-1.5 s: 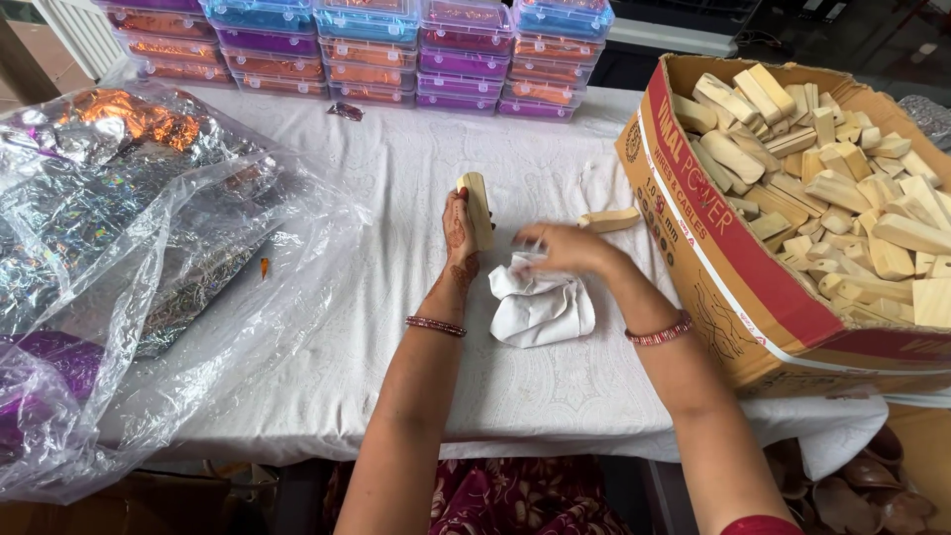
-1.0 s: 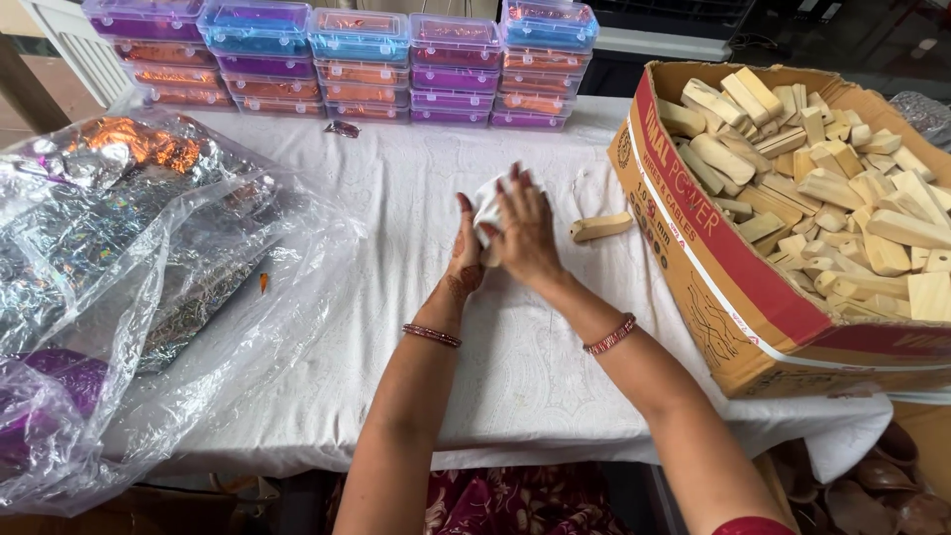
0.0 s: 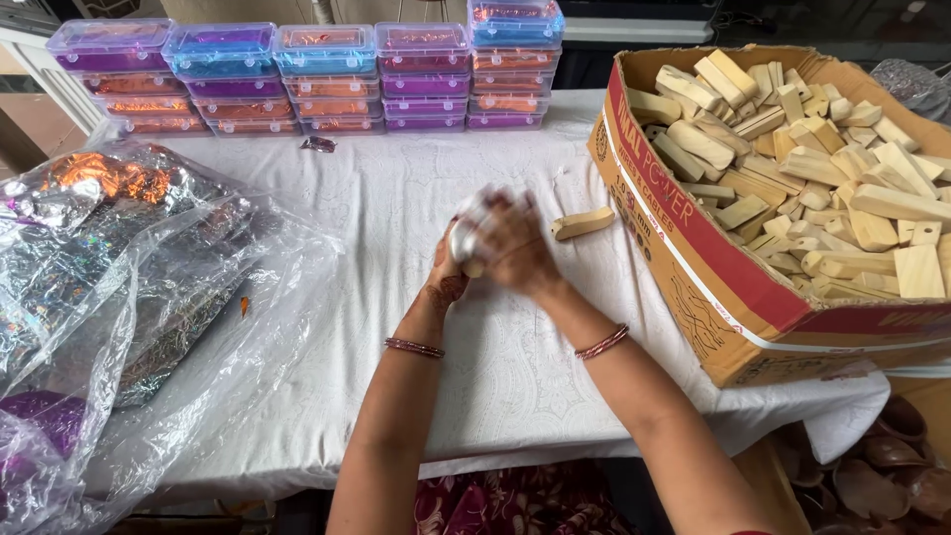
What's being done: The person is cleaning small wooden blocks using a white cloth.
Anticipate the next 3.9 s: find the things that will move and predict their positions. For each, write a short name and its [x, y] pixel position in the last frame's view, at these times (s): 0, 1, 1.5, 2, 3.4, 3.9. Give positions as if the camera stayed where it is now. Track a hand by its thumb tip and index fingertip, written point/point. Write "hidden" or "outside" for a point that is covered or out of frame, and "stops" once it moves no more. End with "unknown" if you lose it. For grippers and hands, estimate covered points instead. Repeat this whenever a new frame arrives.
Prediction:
white cloth: [473, 227] [480, 249] [481, 263] [494, 292] [479, 260] [561, 210]
small wooden block: [475, 256] [468, 246] [453, 219] hidden [450, 250] [450, 250]
left hand: [460, 222]/[478, 212] [470, 227]/[477, 220] [453, 214]/[443, 198] [506, 214]/[502, 191] unknown
right hand: [460, 261]/[453, 234] [472, 254]/[472, 215] [502, 228]/[510, 204] [530, 207]/[527, 200] [492, 229]/[477, 228] [534, 237]/[569, 197]

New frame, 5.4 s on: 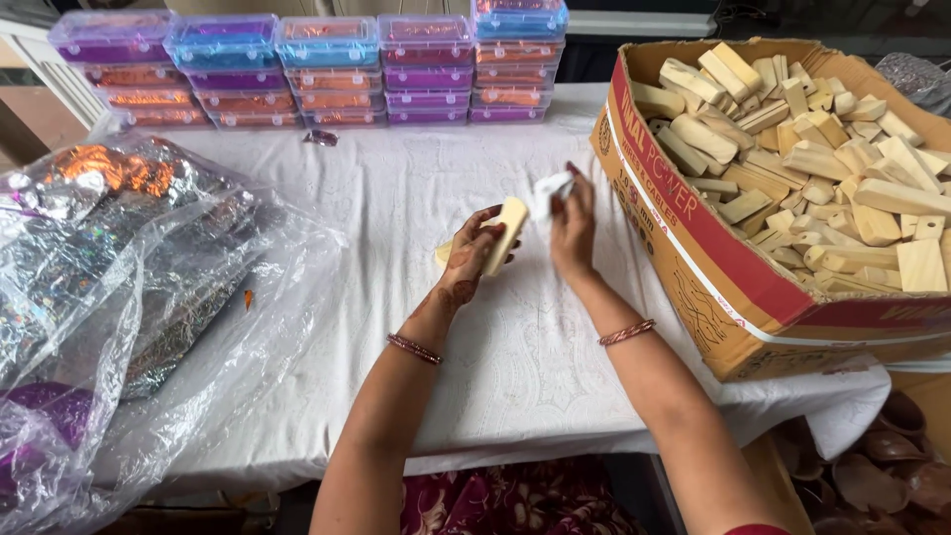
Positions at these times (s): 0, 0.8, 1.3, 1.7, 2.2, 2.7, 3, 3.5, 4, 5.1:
white cloth: [551, 192] [477, 198] [511, 207] [478, 240] [492, 211] [508, 235] [471, 237] [469, 233] [503, 235] [515, 225]
small wooden block: [461, 247] [461, 247] [461, 247] [461, 247] [461, 247] [464, 246] [467, 224] [470, 227] [440, 227] [481, 244]
small wooden block: [504, 235] [490, 251] [483, 260] [477, 271] [481, 264] [500, 290] [500, 290] [500, 290] [500, 290] [485, 254]
left hand: [503, 234]/[504, 216] [462, 211]/[479, 203] [486, 233]/[489, 221] [464, 233]/[487, 228] [491, 235]/[494, 221] [478, 262]/[469, 232] [443, 218]/[457, 216] [459, 228]/[469, 218] [456, 226]/[423, 202] [467, 273]/[464, 232]
right hand: [548, 204]/[544, 187] [474, 223]/[460, 206] [487, 234]/[510, 175] [465, 262]/[465, 227] [470, 258]/[466, 224] [509, 234]/[506, 224] [474, 250]/[470, 223] [466, 259]/[460, 233] [511, 249]/[513, 240] [497, 264]/[498, 233]

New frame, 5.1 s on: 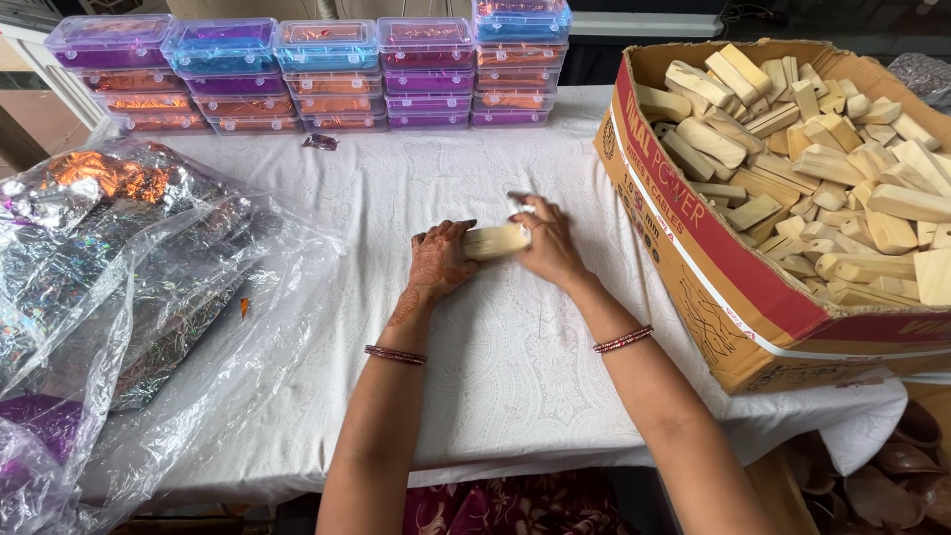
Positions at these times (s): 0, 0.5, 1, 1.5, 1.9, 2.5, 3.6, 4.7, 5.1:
white cloth: [526, 220] [530, 201] [534, 200] [527, 217] [512, 218] [536, 209] [519, 202] [512, 214] [532, 196]
left hand: [478, 269]/[475, 228] [500, 274]/[483, 243] [495, 270]/[477, 228] [490, 274]/[448, 199] [488, 274]/[447, 201] [493, 275]/[449, 197] [493, 276]/[448, 200] [497, 267]/[482, 220] [492, 252]/[484, 217]
right hand: [508, 260]/[509, 229] [529, 224]/[530, 209] [536, 223]/[529, 208] [538, 229]/[533, 223] [509, 240]/[508, 222] [524, 222]/[531, 212] [517, 232]/[519, 214] [511, 230]/[513, 216] [538, 213]/[541, 200]

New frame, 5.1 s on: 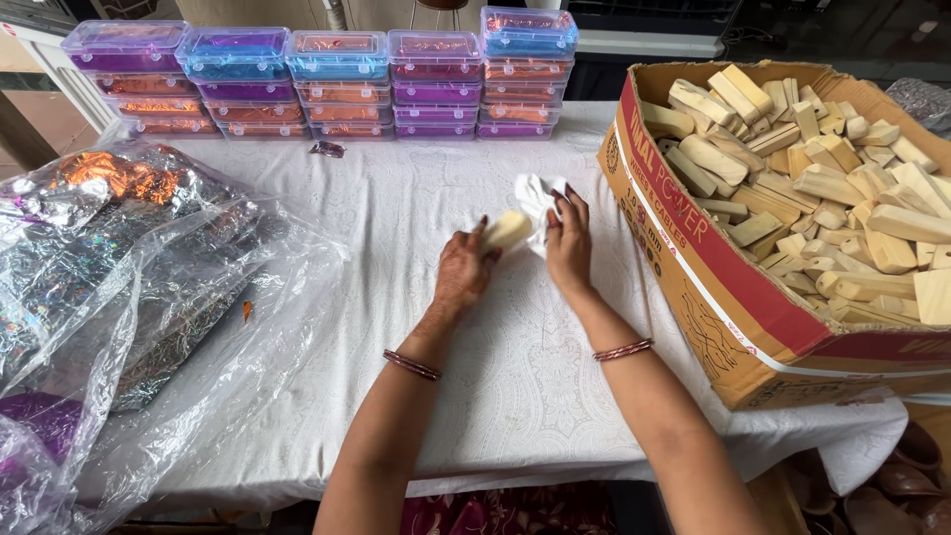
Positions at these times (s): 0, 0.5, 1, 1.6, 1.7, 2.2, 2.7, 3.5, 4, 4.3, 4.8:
white cloth: [538, 201] [570, 177] [540, 185] [519, 200] [523, 187] [532, 201] [526, 221] [490, 230] [486, 227] [540, 214] [538, 214]
small wooden block: [501, 233] [531, 238] [525, 248] [497, 251] [498, 243] [518, 255] [497, 256] hidden hidden [502, 250] [502, 248]
small wooden block: [510, 239] [540, 247] [531, 259] [504, 260] [506, 250] [505, 259] [504, 268] hidden hidden [508, 262] [508, 260]
left hand: [498, 254]/[491, 220] [514, 244]/[525, 238] [501, 239]/[515, 238] [478, 228]/[496, 226] [483, 232]/[498, 224] [509, 245]/[519, 230] [494, 292]/[479, 213] [487, 279]/[455, 205] [485, 278]/[454, 204] [492, 282]/[456, 200] [493, 284]/[456, 201]
right hand: [543, 217]/[546, 204] [564, 202]/[561, 186] [539, 214]/[537, 200] [488, 249]/[483, 213] [516, 223]/[512, 195] [554, 207]/[543, 208] [530, 237]/[527, 226] [482, 258]/[479, 237] [489, 250]/[485, 239] [533, 235]/[533, 224] [533, 233]/[534, 217]

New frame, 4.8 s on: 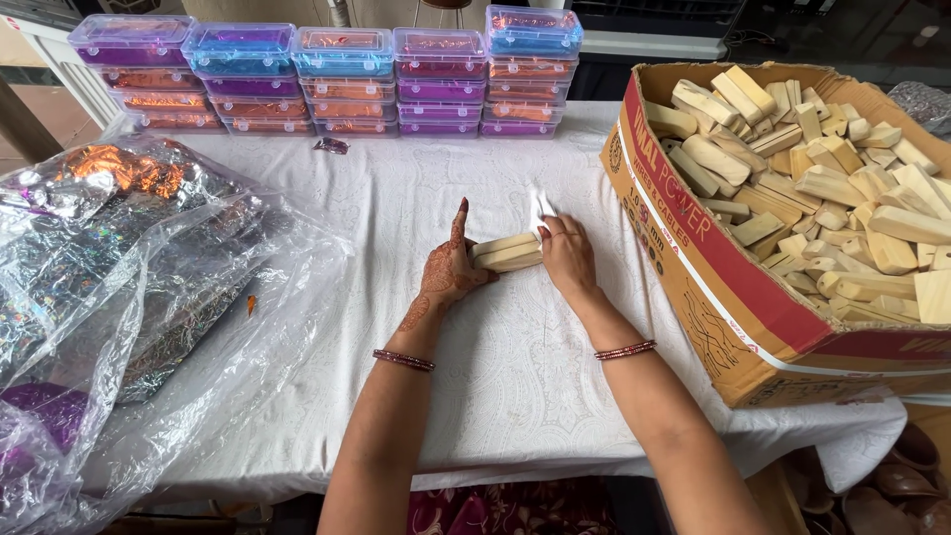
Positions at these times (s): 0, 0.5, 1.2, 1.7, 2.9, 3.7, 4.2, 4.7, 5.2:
white cloth: [539, 213] [537, 212] [485, 227] [481, 228] [495, 228] [528, 210] [532, 206] [529, 211] [505, 212]
left hand: [495, 282]/[458, 200] [494, 282]/[457, 199] [491, 279]/[456, 201] [490, 276]/[458, 205] [484, 270]/[455, 208] [493, 279]/[458, 203] [508, 282]/[474, 206] [520, 277]/[501, 216] [472, 237]/[486, 234]
right hand: [534, 232]/[535, 216] [529, 233]/[533, 226] [486, 248]/[490, 235] [485, 251]/[488, 232] [486, 260]/[484, 243] [524, 232]/[524, 225] [534, 234]/[529, 225] [528, 237]/[529, 226] [478, 257]/[478, 221]

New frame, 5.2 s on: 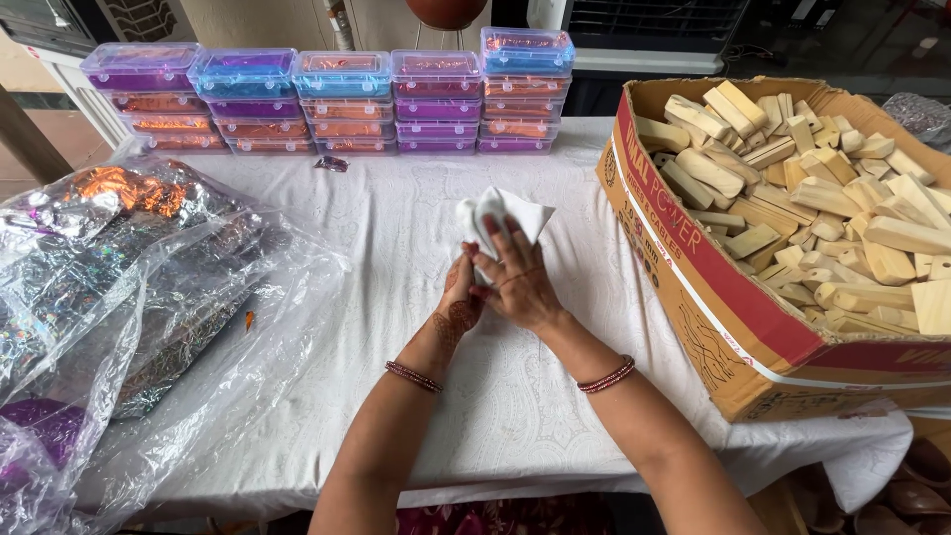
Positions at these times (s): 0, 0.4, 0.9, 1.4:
white cloth: [502, 221] [530, 210] [536, 207] [516, 223]
small wooden block: [501, 249] [492, 239] [514, 260] [502, 268]
left hand: [473, 247]/[486, 244] [473, 245]/[491, 239] [516, 275]/[506, 232] [512, 286]/[488, 232]
right hand: [477, 265]/[477, 231] [525, 232]/[522, 203] [540, 226]/[535, 220] [524, 251]/[521, 232]

